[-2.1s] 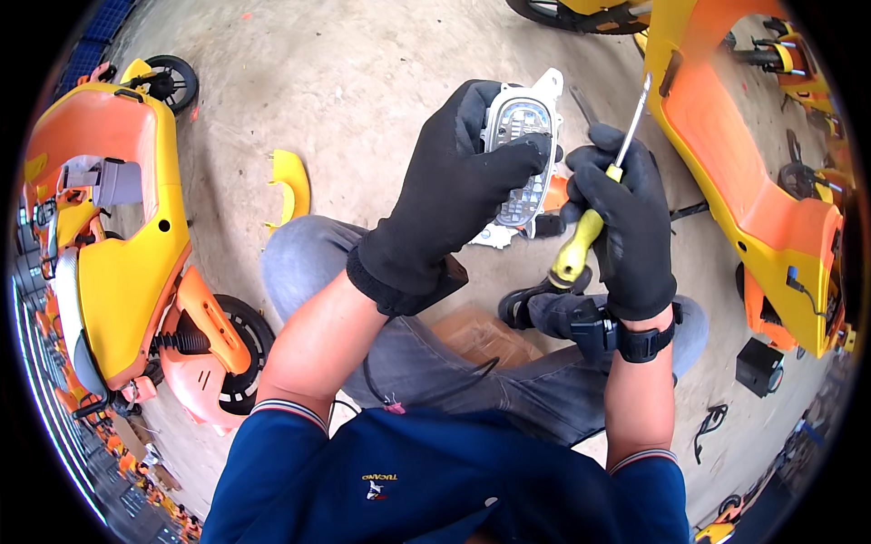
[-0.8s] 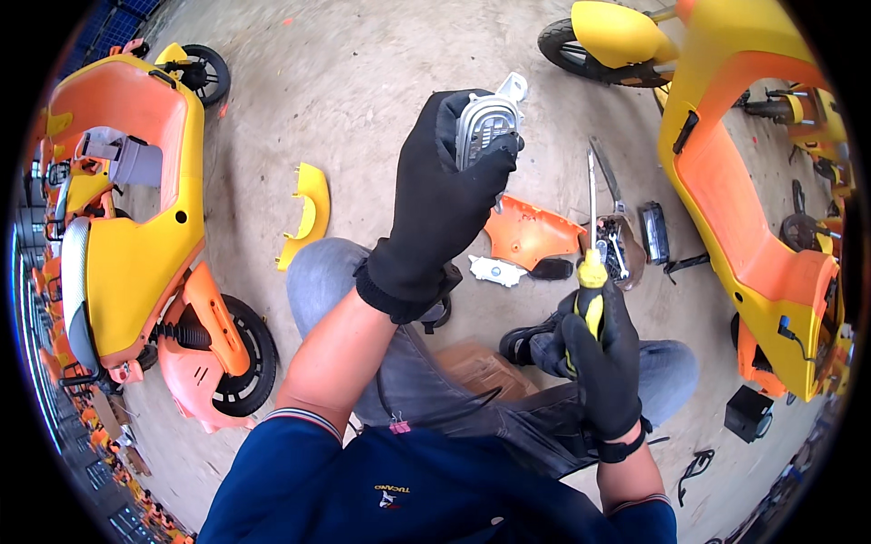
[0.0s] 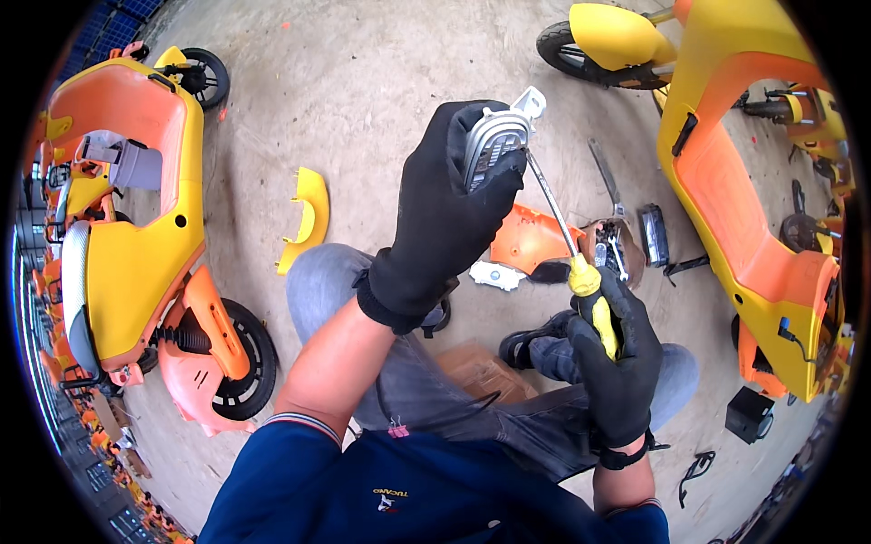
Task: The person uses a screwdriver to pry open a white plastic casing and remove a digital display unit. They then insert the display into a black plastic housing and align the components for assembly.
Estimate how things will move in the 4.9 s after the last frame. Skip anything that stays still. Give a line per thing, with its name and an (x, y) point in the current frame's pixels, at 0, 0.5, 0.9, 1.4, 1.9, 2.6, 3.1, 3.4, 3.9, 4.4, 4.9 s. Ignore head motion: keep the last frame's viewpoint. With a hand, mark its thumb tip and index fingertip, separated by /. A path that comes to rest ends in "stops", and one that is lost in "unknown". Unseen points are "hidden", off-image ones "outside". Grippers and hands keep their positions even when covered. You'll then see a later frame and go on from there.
white plastic display unit with clear face: (495, 147) (502, 150) (508, 153) (510, 150) (505, 149) (505, 150) stops
right hand: (577, 330)/(597, 282) (579, 333)/(605, 284) (584, 334)/(606, 284) (571, 338)/(589, 291) (569, 337)/(581, 295) (571, 334)/(583, 307) (564, 340)/(585, 306) (576, 331)/(585, 303) (586, 332)/(577, 317) (578, 332)/(584, 303) (589, 328)/(615, 293)

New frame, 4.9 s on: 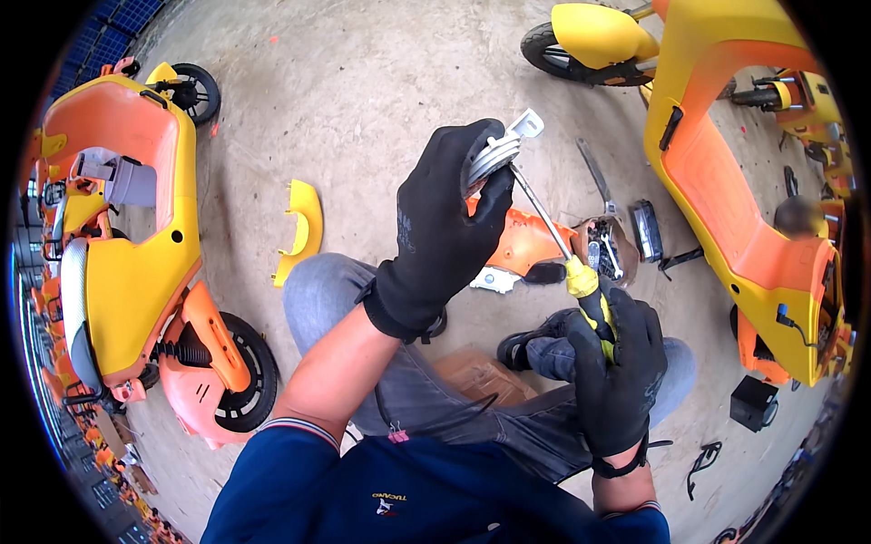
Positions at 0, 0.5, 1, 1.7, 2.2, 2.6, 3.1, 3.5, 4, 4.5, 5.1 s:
white plastic display unit with clear face: (493, 158) (496, 158) (494, 160) (497, 166) (481, 158) (479, 161) (478, 157) (471, 153) stops
right hand: (580, 325)/(604, 290) (572, 334)/(597, 303) (576, 324)/(582, 305) (577, 332)/(570, 324) (565, 324)/(594, 284) (564, 319)/(590, 282) (572, 329)/(582, 302) (568, 320)/(595, 287) (561, 336)/(569, 308) (563, 322)/(594, 294) (562, 329)/(594, 299)

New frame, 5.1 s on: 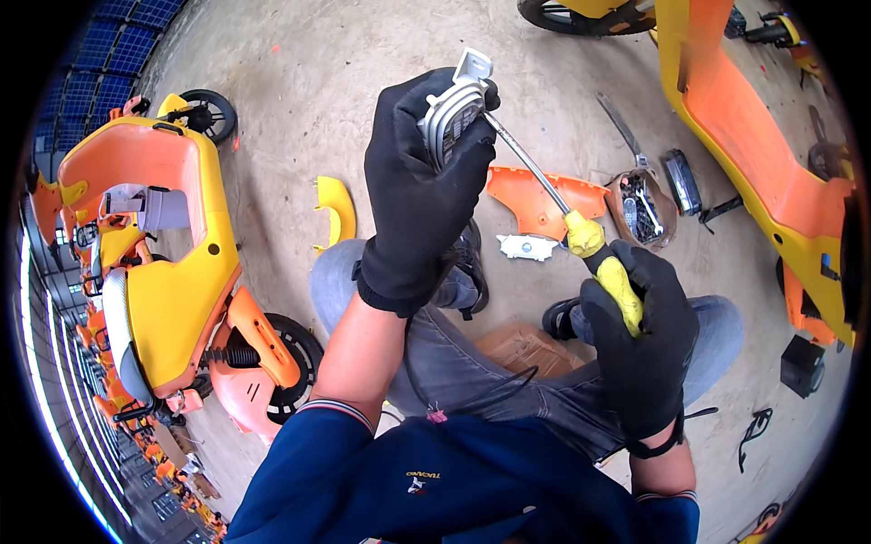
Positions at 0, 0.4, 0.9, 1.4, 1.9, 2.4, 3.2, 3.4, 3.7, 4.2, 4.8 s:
white plastic display unit with clear face: (453, 116) (461, 125) (449, 115) (459, 123) (450, 117) (455, 117) (460, 119) (455, 116) (462, 118) (464, 117) (476, 124)
left hand: (488, 130)/(460, 80) (487, 139)/(469, 87) (478, 128)/(449, 83) (482, 142)/(464, 85) (480, 127)/(455, 85) (482, 129)/(460, 84) (487, 134)/(469, 88) (476, 132)/(455, 87) (488, 132)/(468, 91) (482, 133)/(462, 90) (491, 140)/(482, 101)
right hand: (586, 292)/(617, 255) (585, 291)/(599, 264) (583, 296)/(617, 251) (600, 298)/(592, 284) (583, 288)/(613, 249) (592, 292)/(603, 255) (604, 285)/(589, 273) (594, 288)/(611, 252) (594, 282)/(615, 245) (589, 296)/(609, 257) (599, 306)/(587, 290)

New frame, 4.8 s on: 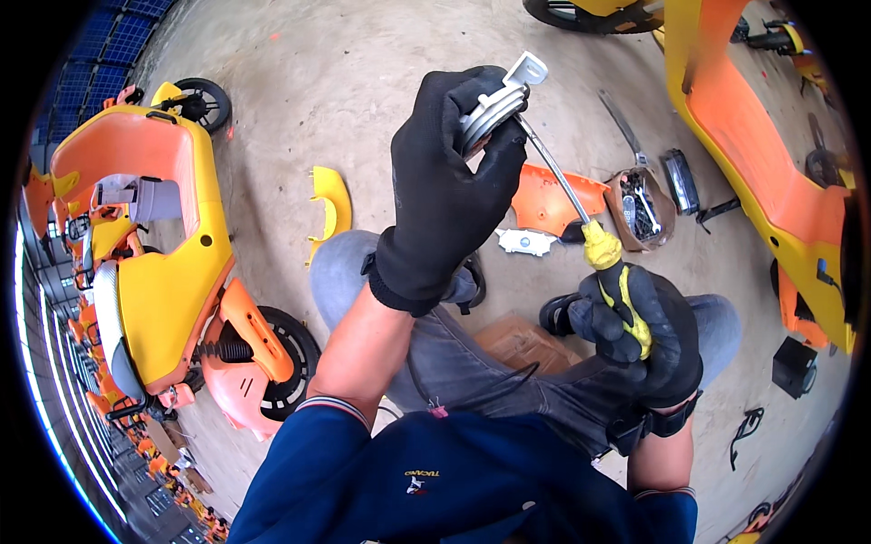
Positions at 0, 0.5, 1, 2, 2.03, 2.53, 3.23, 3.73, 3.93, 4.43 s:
white plastic display unit with clear face: (493, 114) (489, 111) (492, 116) (544, 160) (547, 161) (583, 166) (601, 162) (610, 169) (613, 167) (591, 146)
yellow-handled screwdriver: (597, 238) (599, 228) (599, 244) (617, 211) (618, 210) (669, 197) (704, 183) (703, 192) stops
left hand: (507, 132)/(501, 92) (504, 129)/(494, 84) (515, 139)/(502, 87) (471, 94)/(548, 97) (475, 96)/(551, 99) (545, 146)/(564, 129) (560, 144)/(573, 145) (578, 154)/(586, 154) (577, 155)/(582, 150) (553, 133)/(560, 137)
right hand: (610, 303)/(596, 287) (606, 295)/(633, 258) (604, 322)/(604, 284) (598, 232)/(579, 227) (598, 231)/(578, 226) (634, 218)/(629, 204) (667, 205)/(656, 178) stops

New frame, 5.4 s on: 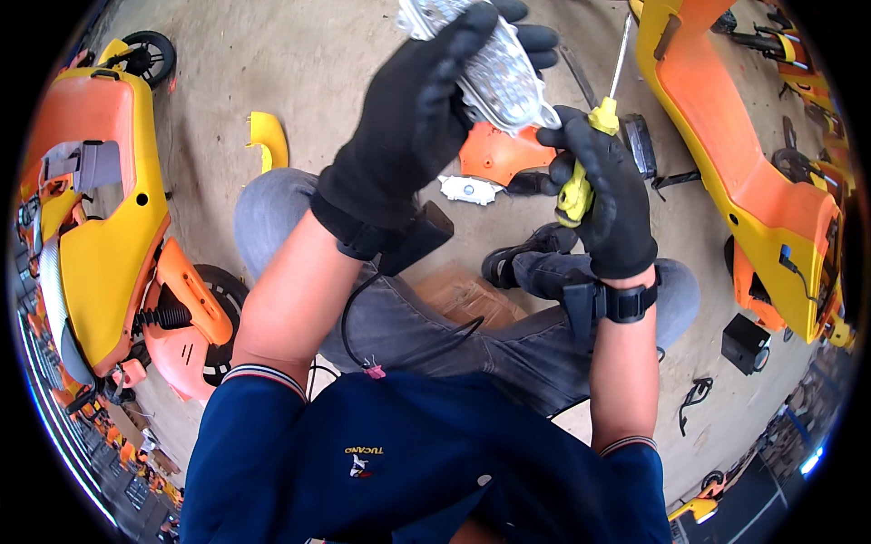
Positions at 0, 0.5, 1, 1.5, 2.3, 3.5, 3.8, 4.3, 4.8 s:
white plastic display unit with clear face: (483, 57) (449, 51) (448, 48) (437, 47) (495, 64) (552, 129) (538, 111) (516, 80) (514, 76)
yellow-handled screwdriver: (604, 118) (577, 152) (543, 204) (550, 200) (588, 136) (644, 159) (646, 159) (647, 159) (608, 177)
black oval plastic housing: (531, 184) (531, 184) (531, 184) (529, 176) (553, 118) (631, 139) (584, 129) (557, 88) (552, 82)
left hand: (492, 28)/(509, 17) outside/(470, 8) outside/(478, 4) outside/(453, 17) (508, 95)/(513, 52) (574, 128)/(583, 134) (543, 128)/(570, 99) (490, 17)/(533, 15) (487, 18)/(531, 13)
right hand: (584, 126)/(558, 117) (554, 145)/(557, 149) (528, 195)/(530, 197) (535, 200)/(554, 209) (562, 134)/(563, 139) (605, 141)/(597, 126) (606, 141)/(602, 122) (613, 144)/(604, 125) (592, 168)/(586, 154)

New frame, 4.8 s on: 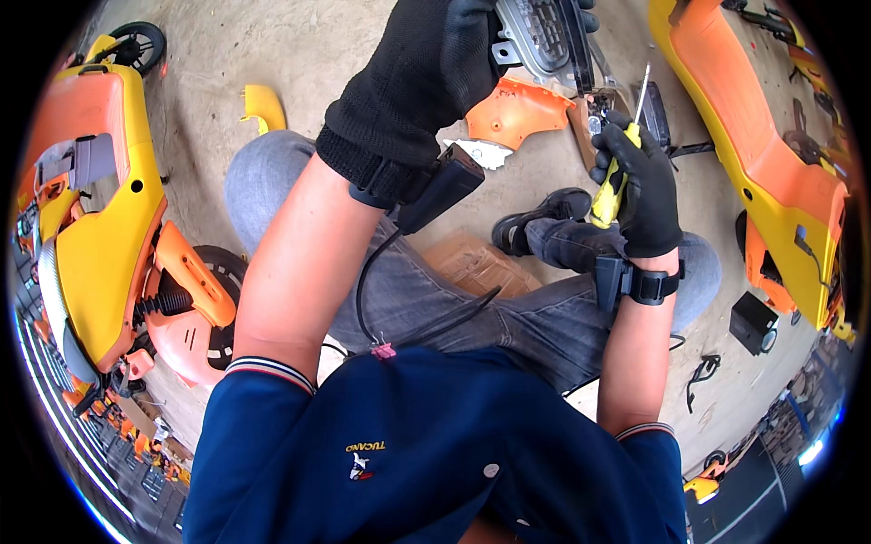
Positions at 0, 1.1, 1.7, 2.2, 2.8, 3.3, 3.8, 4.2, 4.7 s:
white plastic display unit with clear face: (533, 22) (528, 20) (528, 20) (528, 20) hidden hidden (518, 7) (528, 21) (517, 29)
yellow-handled screwdriver: (630, 139) (612, 146) (614, 144) (614, 144) (614, 144) (617, 143) (620, 143) (630, 120) (625, 124)
black oval plastic housing: (576, 30) (569, 28) (569, 28) (569, 28) hidden hidden (559, 19) (568, 52) (576, 66)
right hand: (614, 128)/(606, 114) (597, 139)/(589, 131) stops

